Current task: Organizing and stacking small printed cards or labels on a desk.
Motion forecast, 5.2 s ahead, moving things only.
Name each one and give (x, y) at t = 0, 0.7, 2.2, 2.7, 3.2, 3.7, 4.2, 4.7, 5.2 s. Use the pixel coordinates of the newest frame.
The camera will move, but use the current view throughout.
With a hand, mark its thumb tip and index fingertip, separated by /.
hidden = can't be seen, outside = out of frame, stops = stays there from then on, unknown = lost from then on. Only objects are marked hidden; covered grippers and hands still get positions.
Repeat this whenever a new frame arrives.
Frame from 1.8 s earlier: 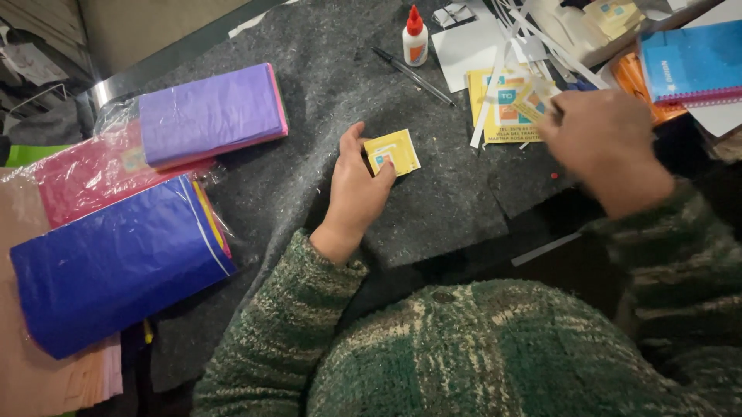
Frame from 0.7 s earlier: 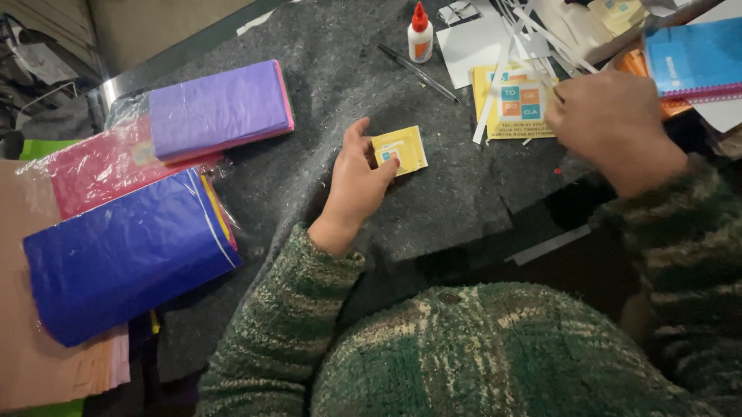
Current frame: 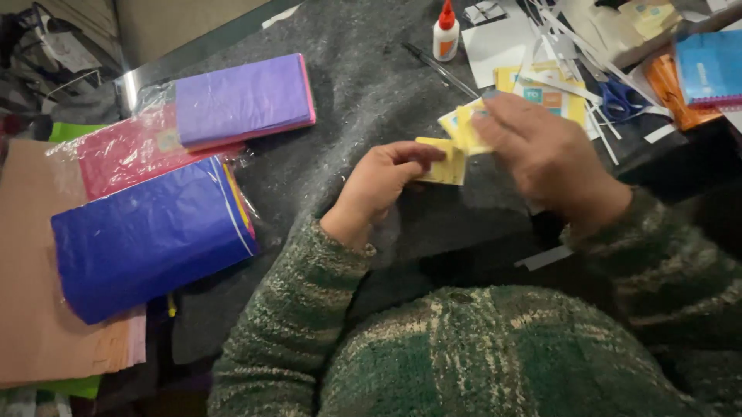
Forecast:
stack of small yellow cards: (439, 162) (430, 154) (417, 134) (422, 144) (425, 144) (433, 142) (430, 144) (426, 147) (428, 150)
medium yellow cards: (468, 126) (454, 132) (478, 104) (449, 130) (449, 137) (447, 133) stops
left hand: (423, 167)/(432, 158) (430, 147)/(437, 144) (413, 145)/(404, 117) (417, 153)/(417, 132) (414, 158)/(418, 123) (411, 159)/(426, 104) (417, 160)/(422, 101) (419, 163)/(404, 100) (419, 166)/(416, 107)
right hand: (499, 141)/(479, 116) (494, 149)/(483, 87) (505, 104)/(501, 80) (477, 131)/(467, 120) (457, 159)/(443, 129) (454, 154)/(440, 119) (451, 154)/(440, 124) (478, 121)/(468, 116) (482, 123)/(473, 115)

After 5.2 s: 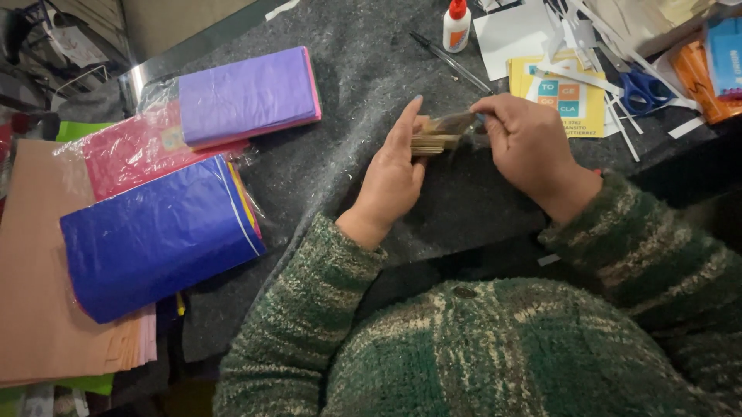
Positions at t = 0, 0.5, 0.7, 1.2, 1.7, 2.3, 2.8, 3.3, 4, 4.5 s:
stack of small yellow cards: (431, 144) (433, 145) (434, 145) (433, 145) (432, 144) (430, 143) (427, 145) (432, 141) (420, 130) (423, 131)
left hand: (422, 160)/(418, 99) (426, 160)/(416, 102) (423, 161)/(417, 102) (422, 161)/(421, 109) (423, 157)/(426, 114) (421, 153)/(425, 123) (418, 160)/(426, 114) (432, 155)/(426, 127) (418, 140)/(410, 115) (421, 143)/(414, 118)
right hand: (486, 115)/(477, 107) (474, 128)/(465, 99) (481, 121)/(471, 104) (483, 123)/(477, 80) (484, 123)/(468, 97) (465, 139)/(451, 125) (465, 145)/(453, 133) (470, 138)/(462, 134) (531, 134)/(549, 104) (522, 135)/(519, 86)

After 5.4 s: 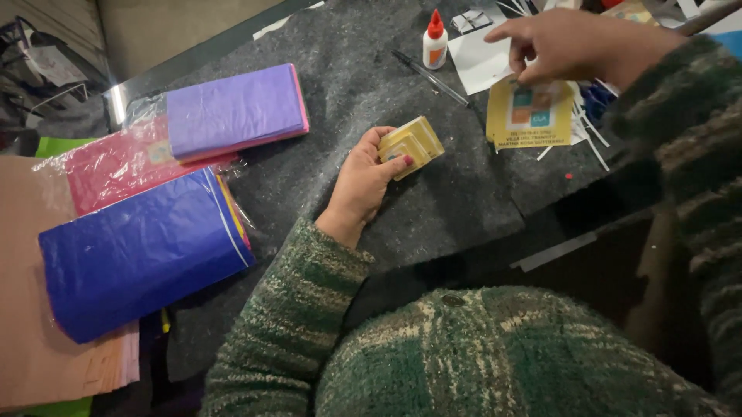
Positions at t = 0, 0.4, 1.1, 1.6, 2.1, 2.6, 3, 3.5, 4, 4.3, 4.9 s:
stack of small yellow cards: (410, 147) (410, 147) (409, 153) (418, 149) (403, 135) (406, 140) (411, 143) (407, 137) (381, 126) (388, 131) (390, 134)
large yellow printed cards: (530, 111) (525, 98) (535, 39) (451, 123) (411, 111) (418, 109) (429, 117) (421, 109) (440, 79) (434, 90) (431, 100)
left hand: (411, 158)/(404, 135) (409, 158)/(403, 134) (409, 162)/(402, 137) (419, 166)/(414, 131) (407, 149)/(398, 128) (407, 150)/(401, 128) (412, 159)/(410, 135) (407, 151)/(402, 128) (387, 139)/(377, 118) (392, 141)/(384, 119) (394, 145)/(379, 125)
right hand: (528, 83)/(490, 39) (516, 74)/(490, 31) (537, 39)/(515, 16) (445, 99)/(430, 80) (468, 26)/(457, 3) (445, 101)/(431, 87) (478, 56)/(466, 51) (455, 104)/(441, 89) (462, 75)/(452, 65) (458, 87)/(447, 77) (450, 107)/(439, 95)

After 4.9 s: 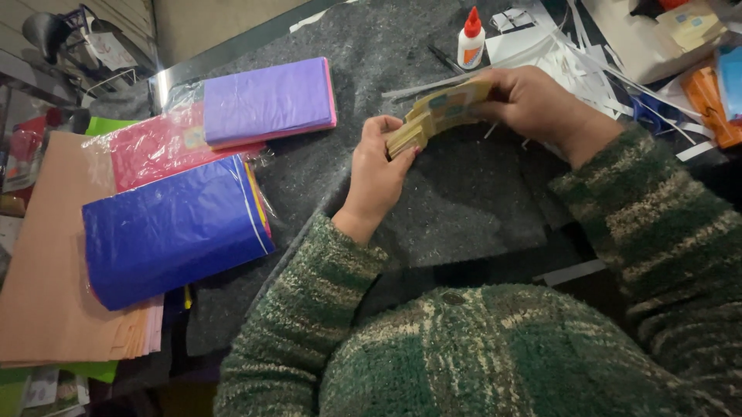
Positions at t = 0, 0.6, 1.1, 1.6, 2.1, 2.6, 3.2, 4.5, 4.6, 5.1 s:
stack of small yellow cards: (410, 136) (414, 140) (417, 141) (420, 144) (417, 143) (413, 147) (423, 143) (425, 139) (425, 138) (431, 134)
large yellow printed cards: (453, 103) (443, 114) (435, 120) (438, 121) (437, 122) (429, 130) (436, 114) (444, 112) stops
left hand: (413, 146)/(399, 126) (416, 154)/(409, 119) (421, 154)/(412, 123) (416, 159)/(409, 124) (410, 156)/(403, 125) (400, 166)/(405, 123) (413, 153)/(401, 119) (425, 161)/(419, 128) (424, 160)/(418, 128) (387, 134)/(409, 126)
right hand: (473, 112)/(463, 98) (466, 107)/(449, 56) (456, 111)/(416, 102) (464, 132)/(435, 95) (452, 136)/(433, 126) (437, 150)/(424, 132) (440, 145)/(431, 125) (443, 136)/(436, 116) (442, 136)/(435, 117) (444, 131)/(434, 111)

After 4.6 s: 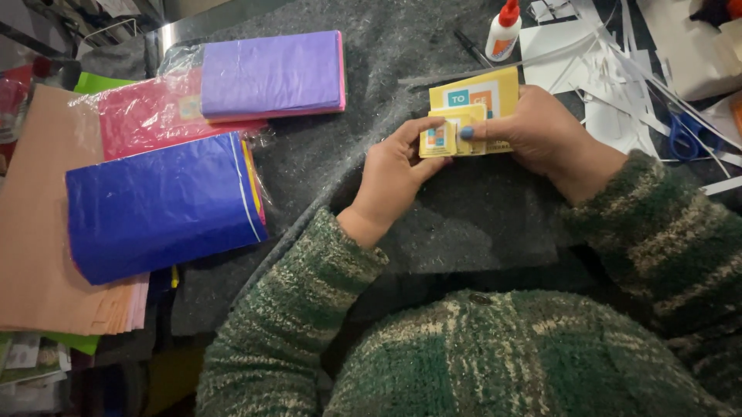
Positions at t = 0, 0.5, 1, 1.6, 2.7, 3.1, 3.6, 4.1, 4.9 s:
stack of small yellow cards: (450, 133) (457, 130) (455, 135) (450, 136) (446, 145) (444, 147) stops
large yellow printed cards: (473, 107) (477, 105) (474, 108) (474, 108) (463, 117) (462, 117) (460, 118) (462, 118) (469, 119)
left hand: (446, 157)/(444, 123) (411, 126)/(433, 120) (432, 149)/(443, 119) (421, 155)/(421, 111) (448, 172)/(436, 112) (445, 173)/(438, 111) (446, 173)/(438, 115) (449, 161)/(448, 132) (447, 163)/(456, 142)
right hand: (469, 134)/(462, 112) (472, 128)/(462, 105) (471, 133)/(462, 113) (471, 135)/(463, 114) (466, 146)/(457, 126) (465, 147)/(458, 130) (462, 149)/(454, 127) (465, 146)/(458, 130) (482, 123)/(469, 109)

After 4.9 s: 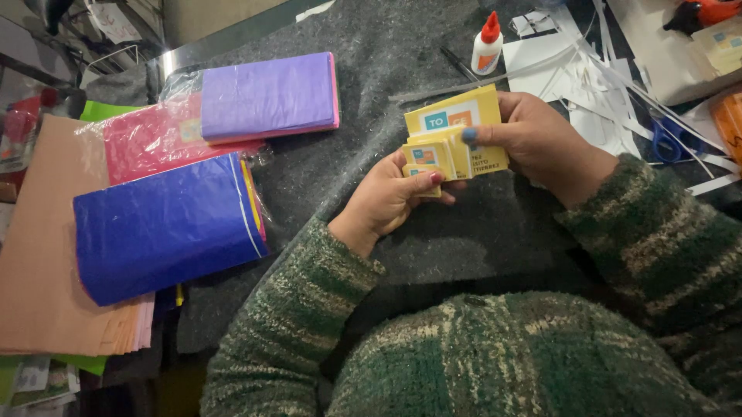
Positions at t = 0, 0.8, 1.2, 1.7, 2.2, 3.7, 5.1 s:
stack of small yellow cards: (432, 160) (423, 149) (424, 150) (427, 150) (428, 150) (428, 146) (392, 130)
large yellow printed cards: (456, 129) (438, 116) (442, 117) (439, 114) (442, 116) (442, 113) (469, 91)
left hand: (436, 172)/(445, 151) (433, 163)/(435, 134) (431, 161)/(433, 136) (431, 159)/(431, 133) (432, 160)/(436, 137) (431, 159)/(431, 135) (401, 146)/(395, 125)
right hand: (468, 132)/(456, 119) (459, 150)/(441, 122) (457, 158)/(437, 128) (455, 176)/(432, 124) (453, 174)/(433, 119) (476, 129)/(464, 114) (503, 104)/(491, 91)

